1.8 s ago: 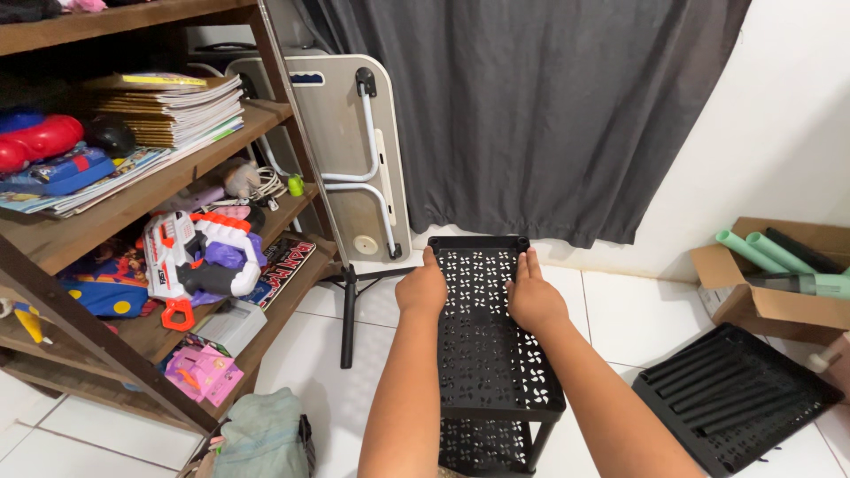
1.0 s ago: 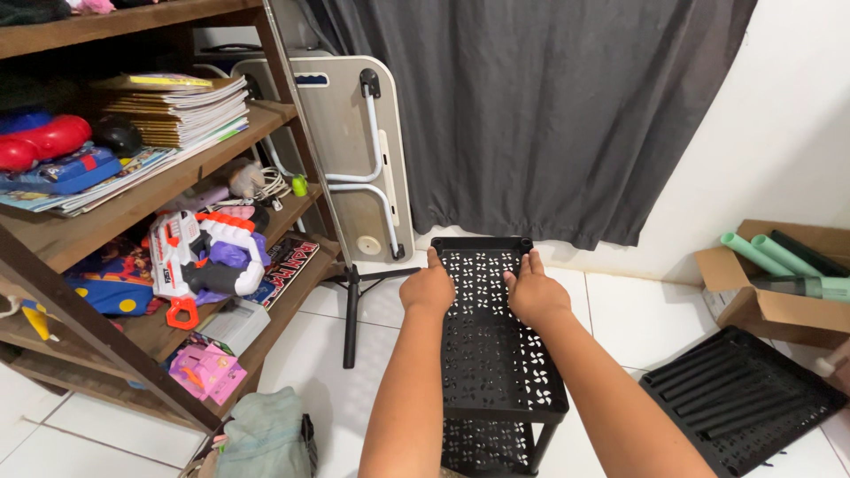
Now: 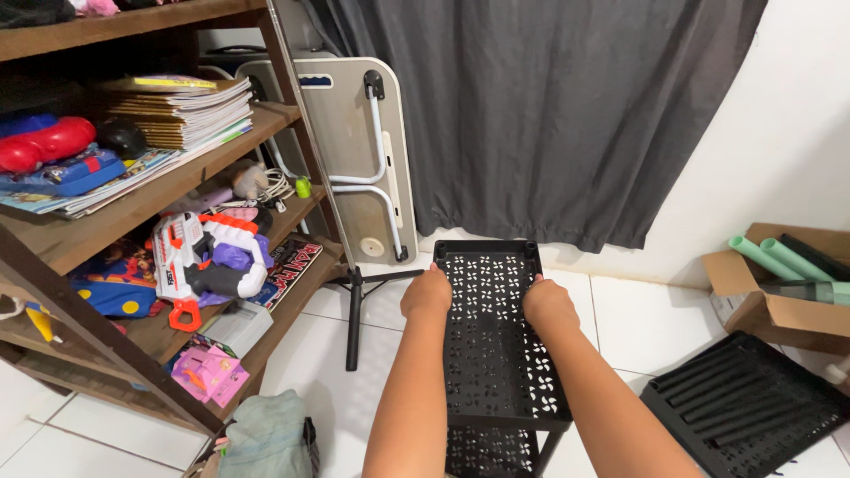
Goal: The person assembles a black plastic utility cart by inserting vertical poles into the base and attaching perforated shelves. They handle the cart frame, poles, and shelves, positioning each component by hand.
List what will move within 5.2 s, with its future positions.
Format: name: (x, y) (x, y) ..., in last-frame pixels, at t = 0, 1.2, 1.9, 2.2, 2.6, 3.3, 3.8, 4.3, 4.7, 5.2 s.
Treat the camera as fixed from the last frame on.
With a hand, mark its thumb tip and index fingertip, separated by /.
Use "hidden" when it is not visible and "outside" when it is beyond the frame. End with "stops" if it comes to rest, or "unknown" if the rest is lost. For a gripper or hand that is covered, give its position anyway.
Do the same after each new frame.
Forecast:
black plastic utility cart: (495, 351) (503, 353) (518, 329) (516, 334) (548, 322) (562, 314) (560, 310) (574, 329) (576, 359) (565, 372)
black plastic pole: hidden hidden hidden hidden hidden (795, 429) (795, 426) outside (562, 253) (452, 282)
left hand: (431, 263)/(435, 284) (450, 267)/(428, 264) (576, 362)/(550, 362) (587, 379)/(566, 364) (558, 350)/(546, 343) (553, 317)/(536, 324) (550, 315)/(534, 329) (551, 323)/(536, 335) (525, 333)/(511, 304) (468, 353)/(456, 339)
right hand: (540, 273)/(540, 296) (557, 279)/(557, 304) (602, 294)/(624, 307) (586, 311)/(608, 273) (589, 310)/(603, 285) (719, 429)/(747, 425) (728, 438)/(774, 455) (765, 329)/(769, 339) (525, 311)/(539, 291) (472, 384)/(472, 359)

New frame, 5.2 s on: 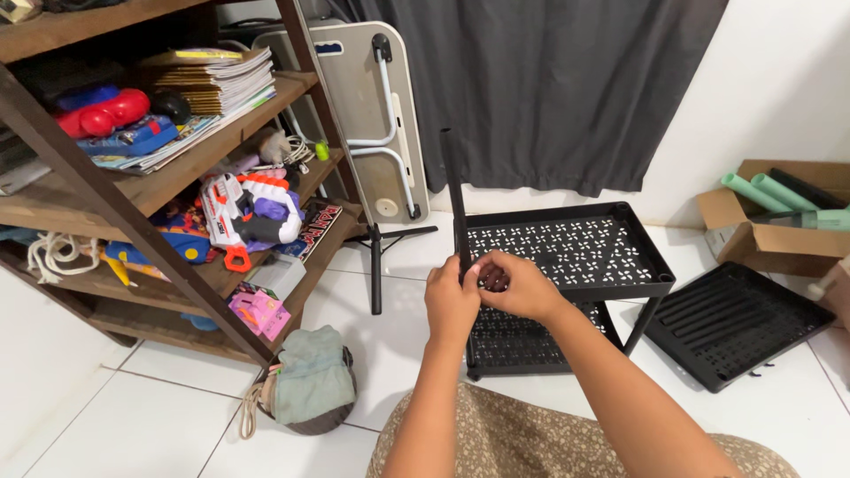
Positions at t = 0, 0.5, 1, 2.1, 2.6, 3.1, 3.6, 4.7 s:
black plastic pole: (457, 206) (457, 218) (458, 217) (451, 225) stops
left hand: (475, 268)/(464, 260) (473, 280)/(463, 274) (471, 282)/(461, 276) (470, 282)/(461, 277) (473, 280)/(455, 274) (472, 207)/(473, 215) (474, 208)/(475, 222) (463, 216)/(465, 221)
right hand: (479, 294)/(478, 274) (476, 291)/(478, 280) (476, 295)/(479, 286) stops

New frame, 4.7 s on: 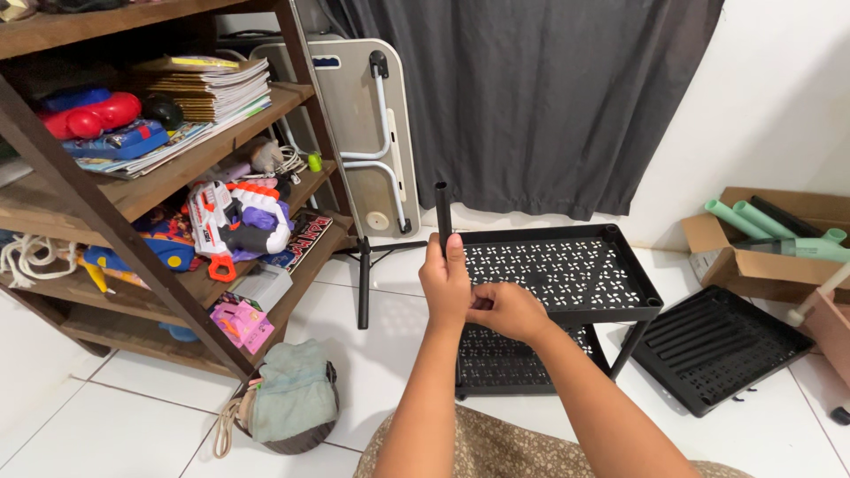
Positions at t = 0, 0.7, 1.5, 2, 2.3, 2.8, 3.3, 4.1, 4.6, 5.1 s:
left hand: (457, 236)/(459, 241) (465, 231)/(465, 249) (463, 196)/(461, 225) (464, 203)/(458, 229) (464, 205)/(455, 229) (464, 205)/(453, 230) (463, 207)/(454, 231) (445, 210)/(457, 230) stops

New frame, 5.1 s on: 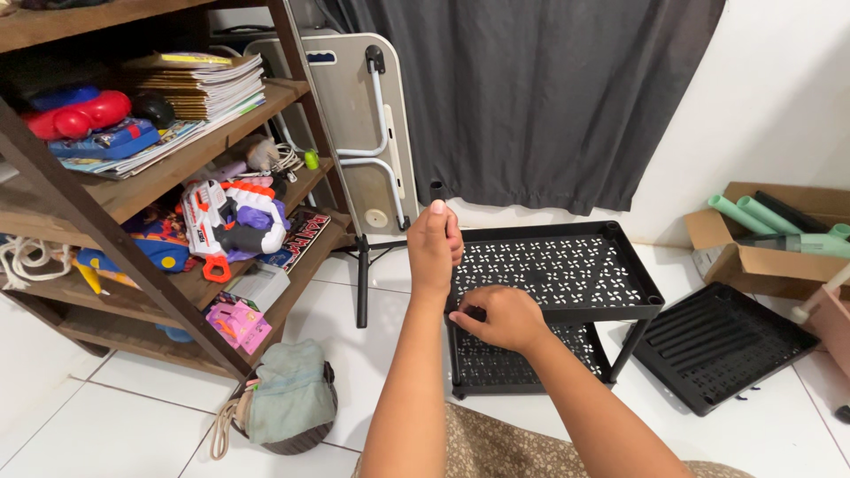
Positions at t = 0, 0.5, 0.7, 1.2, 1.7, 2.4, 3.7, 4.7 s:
black plastic utility cart: (551, 296) (550, 296) (550, 296) (549, 296) (546, 288) (575, 260) (576, 257) (565, 270)
black plastic pole: (442, 244) (441, 246) (441, 245) (442, 246) (448, 228) (497, 191) (498, 189) (479, 202)
black plastic pole: hidden hidden hidden hidden hidden (738, 346) (750, 335) (728, 194)
left hand: (435, 202)/(448, 235) (432, 198)/(443, 237) (428, 194)/(439, 238) (451, 196)/(447, 230) (444, 186)/(444, 217) (464, 176)/(462, 196) (477, 171)/(476, 178) (478, 171)/(476, 179)
right hand: (454, 318)/(468, 316) (454, 318)/(468, 316) (453, 318)/(468, 316) (456, 321)/(466, 314) (647, 295)/(662, 274) (692, 367)/(691, 357) (704, 332)/(707, 338) (679, 262)/(691, 238)

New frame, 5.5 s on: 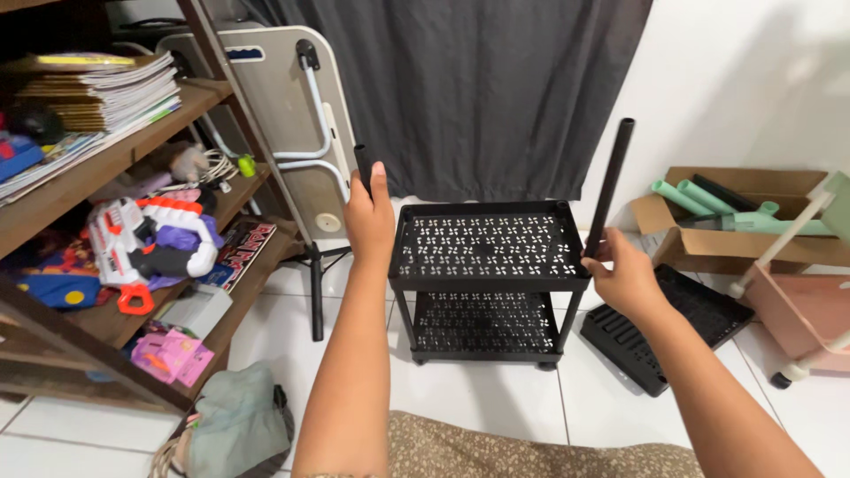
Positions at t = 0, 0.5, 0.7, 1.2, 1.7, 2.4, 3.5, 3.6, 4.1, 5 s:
black plastic utility cart: (489, 272) (442, 275) (437, 280) (445, 286) (483, 264) (498, 262) stops
black plastic pole: (375, 210) (437, 125) stops
black plastic pole: (608, 193) (531, 200) (515, 212) (505, 229) (450, 224) stops
left hand: (379, 166)/(367, 166) (523, 262)/(506, 244) (529, 252)/(515, 230) (516, 251)/(515, 241) (465, 222)/(468, 240) (468, 225)/(463, 244) (467, 216)/(465, 241) (468, 218)/(464, 244) (462, 212)/(461, 233) (469, 219)/(463, 245)
right hand: (586, 261)/(595, 240) (526, 269)/(531, 251) (517, 284)/(523, 269) (513, 325)/(509, 295) (464, 316)/(469, 297) (453, 311)/(468, 298) (454, 309)/(472, 293) stops

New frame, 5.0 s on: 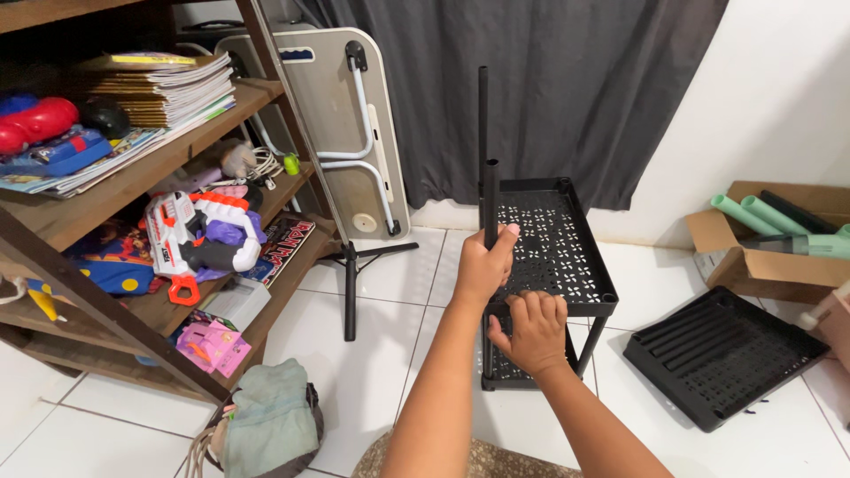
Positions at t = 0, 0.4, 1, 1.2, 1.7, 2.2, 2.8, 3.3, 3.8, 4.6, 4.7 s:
black plastic utility cart: (545, 271) (545, 266) (544, 269) (545, 265) (545, 265) (524, 282) (459, 294) (456, 297) (448, 294) stops
black plastic pole: (490, 228) (489, 225) (474, 229) (472, 228) (479, 222) (465, 224) (377, 237) (378, 241) (369, 243) stops
black plastic pole: hidden hidden (723, 338) (719, 336) (740, 308) (645, 208) (522, 230) (504, 240) (503, 232) (516, 240) (517, 244)
left hand: (513, 227)/(506, 253) (505, 221)/(506, 227) (494, 226)/(490, 230) (494, 225)/(488, 229) (494, 223)/(493, 228) (476, 226)/(479, 233) (388, 236)/(392, 238) (388, 233)/(389, 234) (508, 247)/(468, 213) (531, 228)/(529, 234) (531, 233)/(528, 235)
right hand: (493, 319)/(510, 299) (506, 316)/(517, 291) (691, 369)/(690, 359) (677, 370)/(686, 362) (686, 327)/(693, 328) (593, 289)/(598, 262) (507, 314)/(502, 287) (499, 319)/(501, 298) (503, 314)/(505, 293) (512, 318)/(509, 291) (511, 318)/(509, 289)

